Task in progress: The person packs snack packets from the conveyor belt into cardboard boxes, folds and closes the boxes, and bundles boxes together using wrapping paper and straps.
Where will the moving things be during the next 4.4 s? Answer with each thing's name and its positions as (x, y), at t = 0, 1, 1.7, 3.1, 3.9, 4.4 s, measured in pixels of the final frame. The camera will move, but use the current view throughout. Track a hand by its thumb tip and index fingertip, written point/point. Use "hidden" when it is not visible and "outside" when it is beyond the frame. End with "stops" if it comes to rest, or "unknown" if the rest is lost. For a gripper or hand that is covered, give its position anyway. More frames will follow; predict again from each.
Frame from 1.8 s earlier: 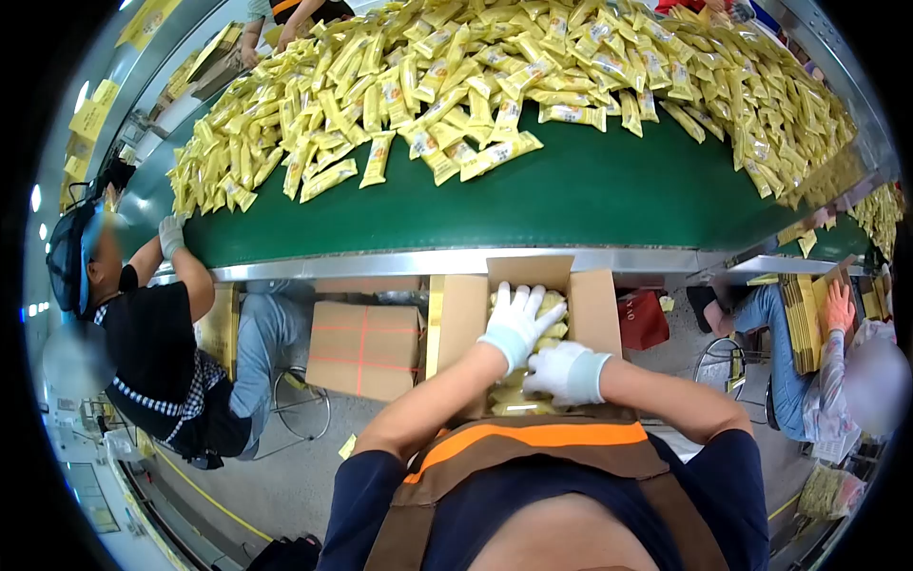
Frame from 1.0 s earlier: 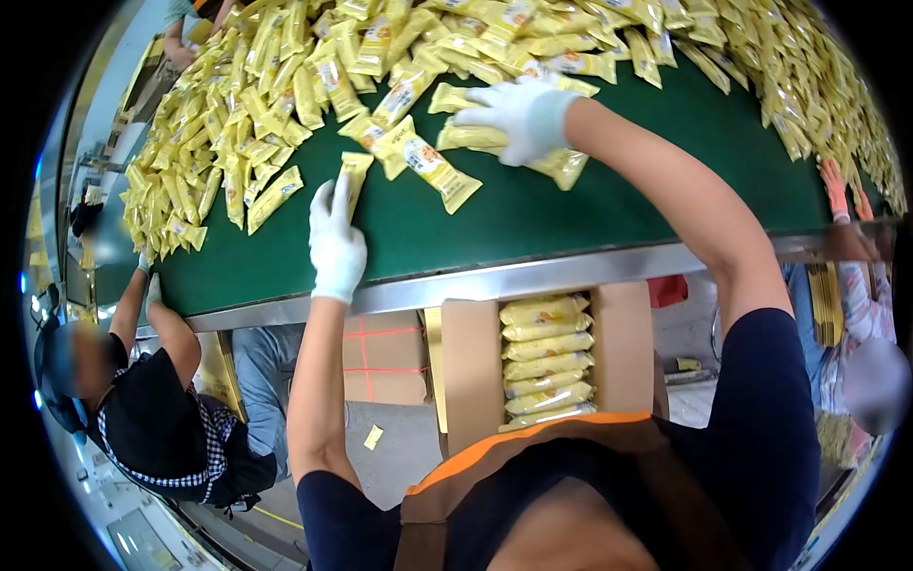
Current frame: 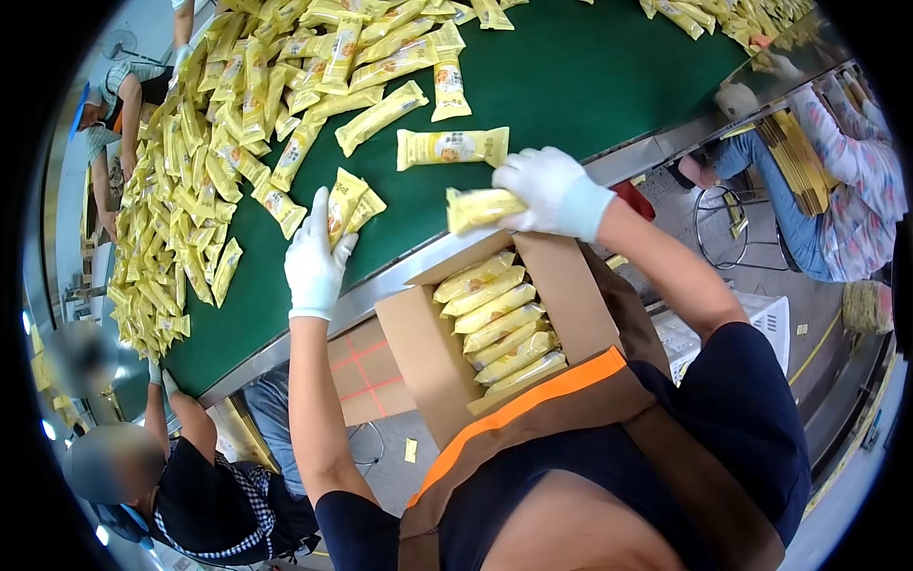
yellow cardboard box: hidden hidden hidden (526, 301) (526, 301) (556, 333)
bunch of yellow snack packets: (349, 207) (366, 221) (356, 325) hidden hidden hidden
bunch of yellow snack packets: (488, 208) (463, 136) (495, 366) hidden hidden hidden
left hand: (352, 236)/(324, 189) (362, 255)/(349, 209) (319, 336)/(344, 294) (517, 336)/(503, 315) (482, 335)/(438, 325) (496, 385)/(467, 368)
right hand: (503, 221)/(507, 190) (464, 151)/(469, 109) (521, 373)/(487, 352) unknown

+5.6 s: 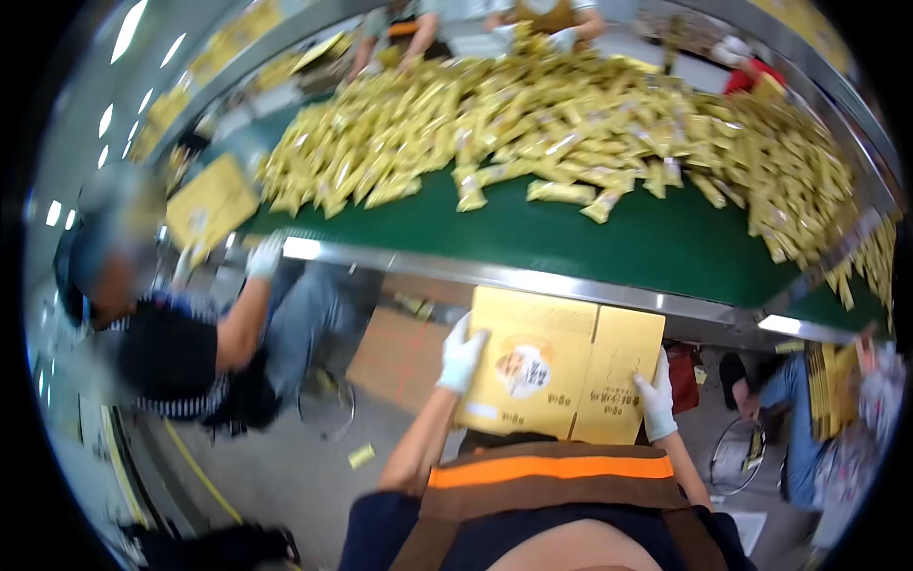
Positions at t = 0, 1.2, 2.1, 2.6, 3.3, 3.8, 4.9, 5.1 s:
yellow cardboard box: (559, 368) (598, 364) (563, 380) (579, 356) (600, 376) stops
left hand: (488, 331)/(478, 311) (550, 306)/(605, 332) (521, 324)/(525, 305) (570, 328)/(576, 293) (565, 331)/(554, 285) (526, 190)/(519, 171) (547, 228)/(531, 196) (590, 244)/(587, 208)
right hand: (636, 375)/(655, 340) (614, 400)/(620, 392) (647, 380)/(624, 369) (580, 425)/(578, 411) (681, 292)/(685, 266) (560, 148)/(560, 130) (654, 177)/(655, 181) (640, 288)/(644, 270)

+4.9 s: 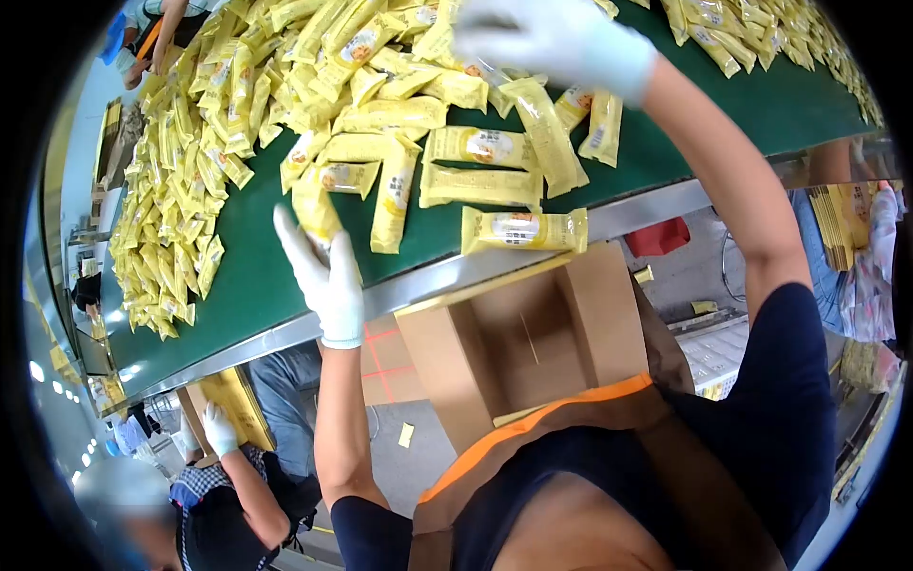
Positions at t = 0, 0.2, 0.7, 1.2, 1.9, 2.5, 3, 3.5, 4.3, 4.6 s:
bunch of yellow snack packets: (392, 196) (402, 179) (353, 210) (354, 223) (525, 218) (533, 214) (519, 195) (524, 170) (574, 331) (594, 299)
bunch of yellow snack packets: (524, 230) (513, 235) (639, 95) (619, 191) (608, 98) (654, 136) (593, 106) (618, 140) (560, 364) (568, 377)
left hand: (340, 238)/(293, 209) (416, 212)/(381, 159) (358, 238)/(330, 195) (346, 242)/(338, 206) (521, 258)/(526, 199) (538, 242)/(506, 174) (535, 234)/(497, 157) (530, 225)/(508, 139) (586, 398)/(599, 278) (585, 335)/(609, 269)
right hand: (449, 56)/(463, 52) (528, 240)/(523, 205) (639, 121)/(629, 102) (618, 218)/(633, 170) (591, 101)/(609, 73) (666, 176)/(664, 107) (623, 134)/(590, 79) (649, 184)/(619, 117) (574, 397)/(535, 358) (590, 400)/(545, 370)

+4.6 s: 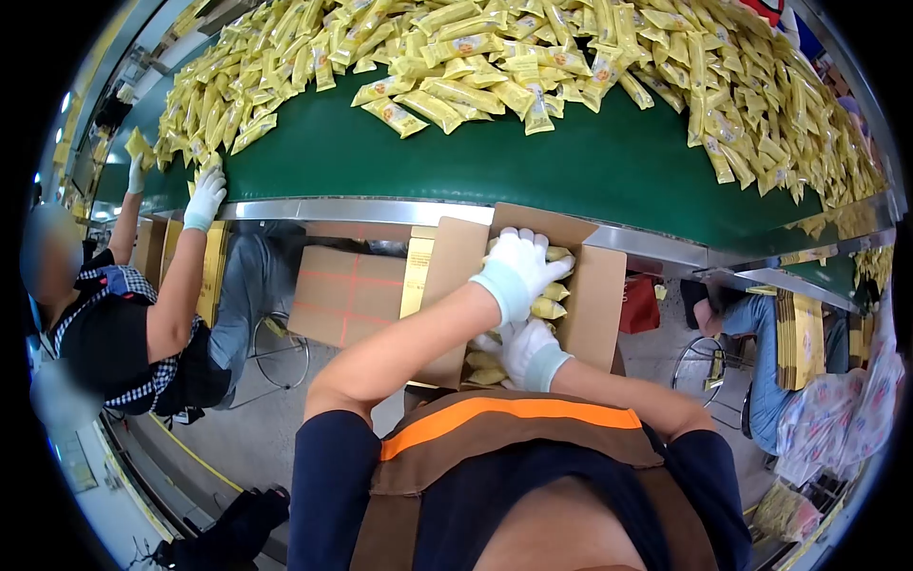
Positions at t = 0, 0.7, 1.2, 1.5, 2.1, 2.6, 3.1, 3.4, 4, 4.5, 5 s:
bunch of yellow snack packets: (492, 360) (535, 347) stops
bunch of yellow snack packets: hidden hidden hidden (504, 127) (492, 133) (523, 135) (551, 204) (496, 168) (516, 172) (484, 159) (475, 143)
bunch of yellow snack packets: hidden hidden hidden (644, 161) (677, 172) (640, 202) (634, 201) (657, 212) (662, 147) (652, 192) (538, 198)
left hand: (524, 303)/(562, 261) (512, 220)/(530, 187) (508, 109)/(494, 82) (501, 127)/(508, 105) (499, 181)/(503, 146) (517, 157)/(540, 117) (516, 214)/(564, 170) (473, 187)/(494, 140) (504, 185)/(508, 154) (480, 189)/(469, 140) (477, 171)/(454, 121)
right hand: (505, 382)/(477, 336) (527, 111)/(508, 108) (554, 100)/(561, 76) (656, 134)/(652, 105) (680, 186)/(689, 178) (661, 220)/(658, 193) (649, 225)/(657, 202) (664, 234)/(675, 205) (656, 138)/(677, 132) (651, 210)/(653, 167) (555, 224)/(545, 176)

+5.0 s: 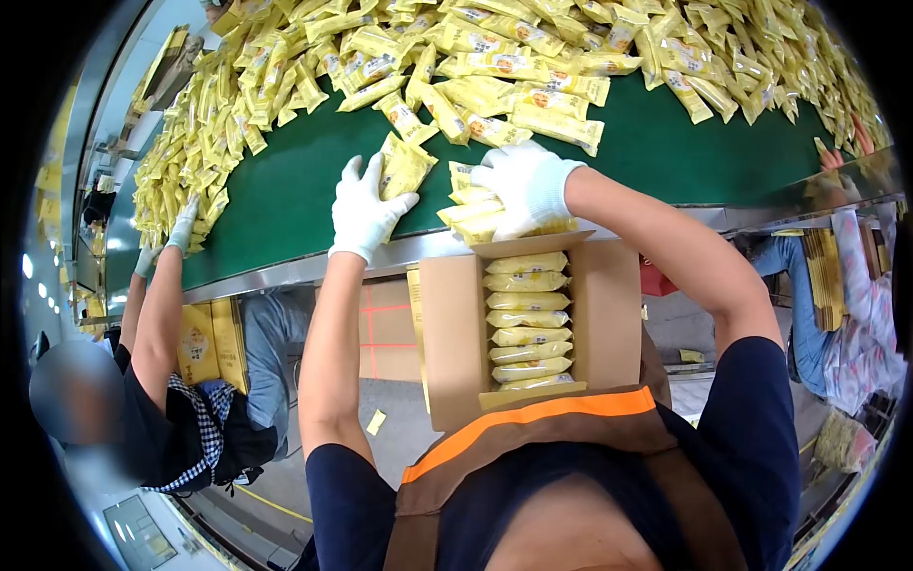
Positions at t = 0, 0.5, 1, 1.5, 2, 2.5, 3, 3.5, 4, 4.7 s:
bunch of yellow snack packets: (402, 168) (432, 117) (380, 150) (377, 197) (369, 199) (565, 304) (580, 296) (588, 274) stops
bunch of yellow snack packets: (485, 207) (592, 194) (590, 194) (627, 183) (546, 339) (535, 388) (560, 378) (585, 347) stops
bunch of yellow snack packets: hidden hidden hidden hidden hidden hidden (440, 129) (435, 115) (418, 143) (426, 148)
bunch of yellow snack packets: hidden hidden hidden hidden hidden hidden (563, 129) (545, 114) (589, 185) (632, 161)
left hand: (413, 198)/(375, 153) (454, 135)/(407, 78) (402, 149)/(376, 110) (397, 222)/(343, 169) (394, 212)/(340, 164) (547, 350)/(575, 259) (564, 310)/(589, 266) (525, 137)/(519, 108) (443, 174)/(430, 130) (459, 166)/(451, 116)
right hand: (502, 237)/(483, 183) (605, 227)/(597, 165) (603, 228)/(595, 162) (637, 221)/(627, 138) (587, 359)/(535, 309) (549, 403)/(517, 375) (592, 398)/(584, 388) (544, 127)/(540, 91) (615, 200)/(612, 173) (643, 183)/(641, 135)

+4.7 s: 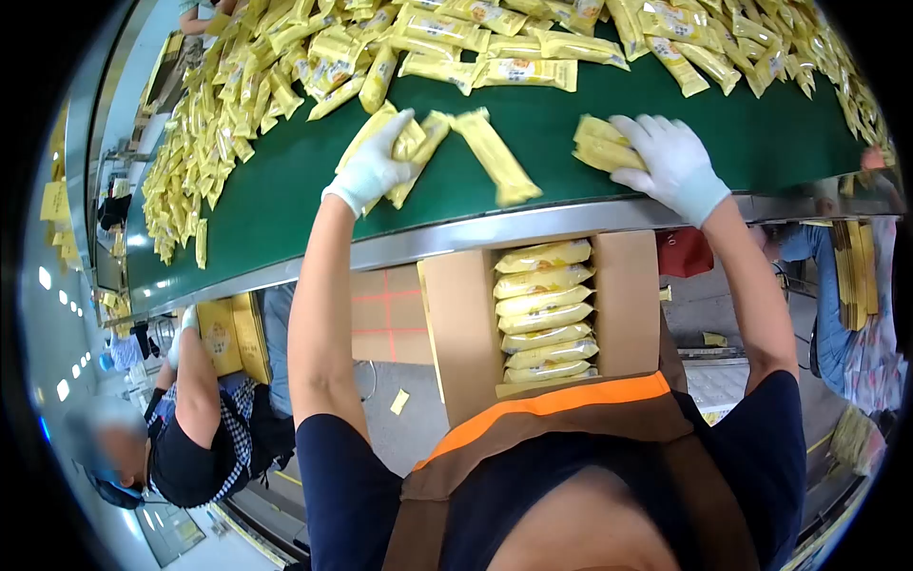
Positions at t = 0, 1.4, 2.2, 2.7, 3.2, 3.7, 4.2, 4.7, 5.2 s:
yellow cardboard box: (545, 317) (551, 317) (568, 311) hidden hidden hidden hidden hidden hidden
yellow cardboard box: hidden hidden hidden (558, 284) (558, 284) (558, 284) (563, 300) (565, 339) (612, 343)
bunch of yellow snack packets: (388, 150) (555, 322) hidden hidden hidden hidden hidden hidden hidden
bunch of yellow snack packets: (608, 147) (560, 379) hidden hidden hidden hidden hidden hidden hidden
left hand: (419, 166)/(410, 113) (431, 279)/(407, 239) (517, 307)/(492, 254) (514, 307)/(504, 273) unknown
right hand: (621, 172)/(617, 117) (642, 320)/(617, 312) (622, 301)/(621, 301) unknown

